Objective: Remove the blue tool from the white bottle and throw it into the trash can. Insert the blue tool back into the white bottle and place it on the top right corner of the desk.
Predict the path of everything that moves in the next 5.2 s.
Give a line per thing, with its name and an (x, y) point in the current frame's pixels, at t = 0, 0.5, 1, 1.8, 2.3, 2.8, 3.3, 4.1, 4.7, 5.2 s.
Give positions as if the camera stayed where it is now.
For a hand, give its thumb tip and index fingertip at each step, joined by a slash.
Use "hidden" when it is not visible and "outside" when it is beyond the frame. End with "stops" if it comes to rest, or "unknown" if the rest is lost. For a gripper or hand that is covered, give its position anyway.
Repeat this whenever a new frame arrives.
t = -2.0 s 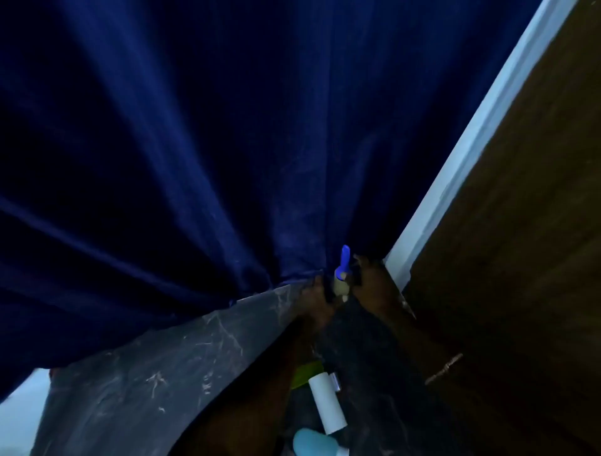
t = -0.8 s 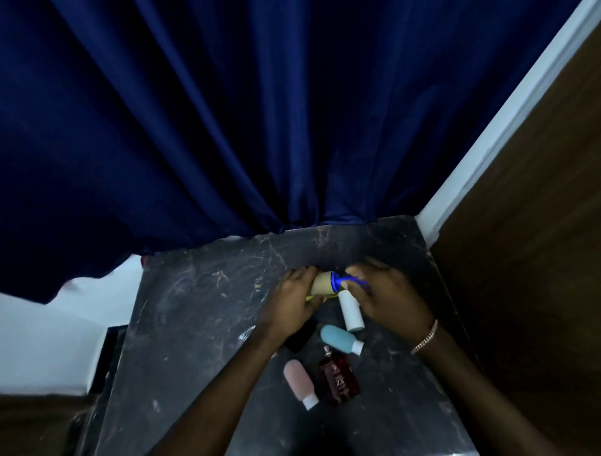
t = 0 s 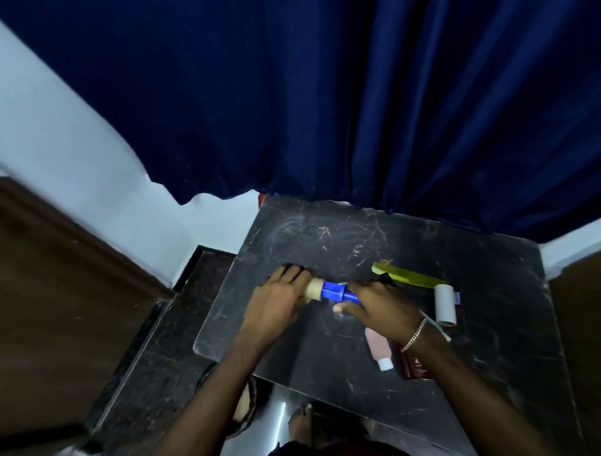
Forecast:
blue lint roller handle: (338, 293) (271, 298) (204, 357) (195, 399) (191, 391) (201, 362) (281, 312) (477, 308) (504, 313) (509, 312)
empty cardboard roller core: (312, 289) (198, 320) (145, 386) (178, 417) (198, 410) (198, 410) hidden hidden hidden hidden
left hand: (306, 303)/(310, 276) (200, 337)/(189, 313) (151, 394)/(135, 393) (178, 419)/(165, 423) (157, 438)/(140, 436) (171, 401)/(147, 379) (249, 338)/(234, 305) (456, 306)/(448, 277) (462, 300)/(436, 295) (458, 299)/(437, 295)
right hand: (335, 307)/(349, 292) (275, 312)/(292, 313) (209, 369)/(214, 376) (207, 405)/(203, 410) (201, 400)/(199, 406) (209, 377)/(209, 382) (285, 329)/(281, 330) (469, 328)/(461, 332) (495, 330)/(488, 331) (498, 330)/(493, 328)

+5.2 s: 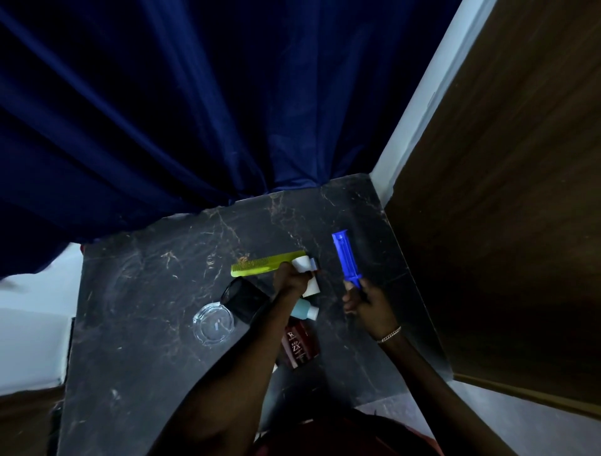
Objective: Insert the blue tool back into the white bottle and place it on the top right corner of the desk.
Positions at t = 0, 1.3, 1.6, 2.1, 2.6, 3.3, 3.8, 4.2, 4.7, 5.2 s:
blue lint roller handle: (349, 267) (316, 294) (305, 306) (293, 315) (274, 276) (302, 219) (325, 207) (323, 220) (367, 220) (331, 231)
white lint roll: (306, 275) (262, 274) (278, 296) (273, 306) (252, 307) (292, 255) (302, 222) (307, 219) (360, 202) (318, 215)
left hand: (313, 271)/(298, 273) (246, 294)/(260, 265) (258, 314)/(275, 285) (252, 326)/(268, 297) (246, 325)/(244, 295) (292, 269)/(287, 236) (302, 241)/(302, 213) (296, 231)/(311, 199) (279, 243)/(271, 212) (275, 240)/(262, 213)
right hand: (347, 287)/(344, 287) (329, 303)/(328, 295) (310, 313)/(316, 307) (291, 320)/(301, 317) (300, 285)/(302, 252) (289, 238)/(296, 235) (320, 222)/(338, 237) (331, 228)/(336, 223) (368, 228)/(380, 222) (338, 248)/(347, 239)

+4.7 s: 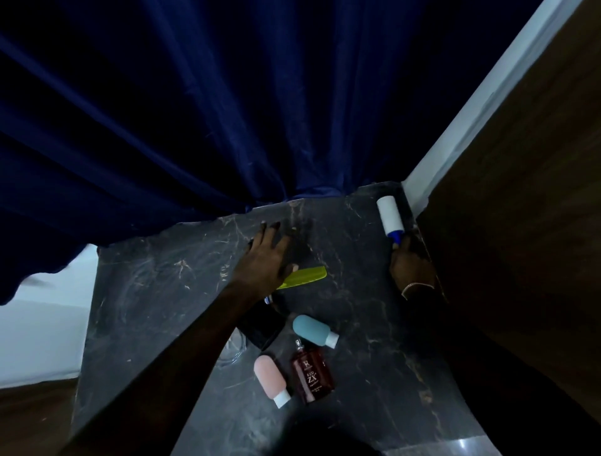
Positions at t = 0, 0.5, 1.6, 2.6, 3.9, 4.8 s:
blue lint roller handle: (397, 238) (355, 249) (397, 232) (365, 232) (339, 235) (353, 177)
white lint roll: (390, 215) (341, 228) (392, 208) (357, 210) (324, 215) (351, 205)
left hand: (297, 264)/(289, 227) (293, 262)/(279, 229) (276, 267)/(262, 232) (279, 267)/(267, 234) (295, 264)/(286, 235) (350, 206)/(344, 194)
right hand: (399, 248)/(413, 240) (363, 268)/(374, 258) (396, 243)/(411, 234) (367, 244)/(378, 235) (341, 243)/(352, 244) (347, 178)/(355, 177)

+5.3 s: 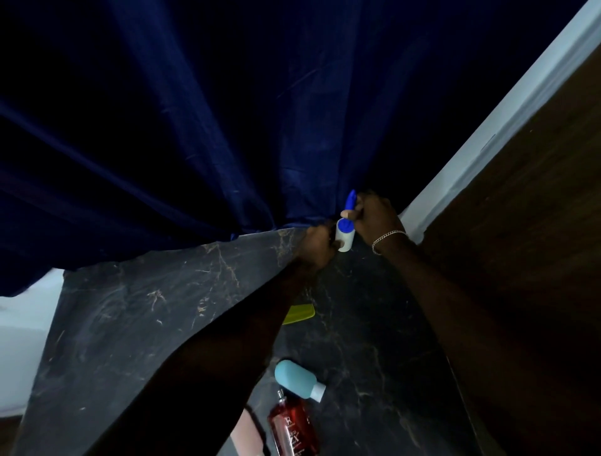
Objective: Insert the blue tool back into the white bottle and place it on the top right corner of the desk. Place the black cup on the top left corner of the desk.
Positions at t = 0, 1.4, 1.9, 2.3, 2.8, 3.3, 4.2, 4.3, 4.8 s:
black cup: (238, 375) (238, 375) (229, 374) (218, 370) (106, 334) (57, 301) (73, 297) stops
left hand: (343, 241)/(338, 230) (222, 348)/(202, 312) (224, 379)/(225, 395) (215, 381)/(214, 395) (103, 363)/(81, 343) (54, 329)/(32, 303) (72, 331)/(57, 312) (74, 337)/(60, 319) (48, 370)/(57, 350)
right hand: (347, 214)/(354, 212) (280, 324)/(297, 288) (230, 384)/(238, 372) (229, 386)/(230, 365) (113, 371)/(120, 331) (68, 320)/(80, 289) (79, 318)/(87, 282) (79, 318)/(89, 284) (86, 323)/(96, 281)

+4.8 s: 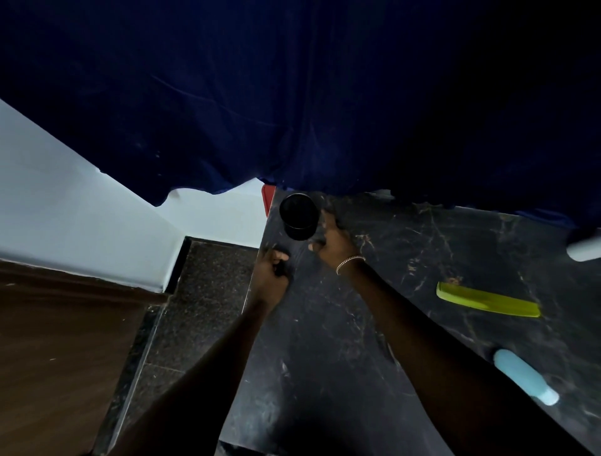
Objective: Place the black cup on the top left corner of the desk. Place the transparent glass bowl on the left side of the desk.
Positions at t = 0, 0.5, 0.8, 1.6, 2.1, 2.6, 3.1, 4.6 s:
transparent glass bowl: (407, 343) (407, 343) (407, 343) (399, 338) (318, 289) (294, 268) stops
left hand: (278, 276)/(286, 261) (294, 300)/(300, 283) (368, 318)/(363, 317) (382, 336)/(371, 332) (301, 292)/(296, 294) (276, 271)/(272, 273) (280, 266)/(272, 268) (498, 365)/(492, 348)
right hand: (313, 244)/(326, 207) (337, 275)/(342, 243) (398, 313)/(396, 300) (422, 345)/(425, 338) (337, 287)/(343, 281) (309, 265)/(316, 261) (310, 263)/(315, 262) (528, 405)/(541, 404)

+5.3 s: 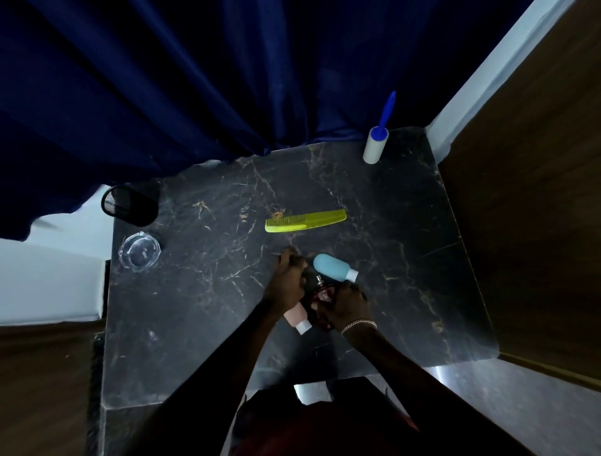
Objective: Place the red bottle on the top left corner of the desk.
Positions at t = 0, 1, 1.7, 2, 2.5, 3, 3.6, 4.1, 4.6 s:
red perfume bottle: (325, 304) (318, 301) (257, 306) (245, 287) (238, 282) (211, 267) (177, 209) (174, 198) (174, 197)
silver perfume cap with red top: hidden (276, 268) (227, 275) (219, 250) (214, 246) (195, 234) (173, 195) (169, 185) (169, 185)
left hand: (297, 279)/(304, 266) (273, 269)/(280, 257) (234, 272)/(232, 252) (241, 286)/(223, 233) (239, 288)/(216, 231) (213, 272)/(201, 250) (170, 226)/(173, 213) (167, 223)/(171, 205) (170, 227)/(172, 215)
right hand: (313, 303)/(334, 290) (310, 304)/(321, 279) (248, 303)/(258, 283) (238, 279)/(245, 263) (237, 273)/(241, 257) (211, 267)/(219, 250) (185, 217)/(182, 203) (184, 202)/(176, 191) (194, 211)/(191, 177)

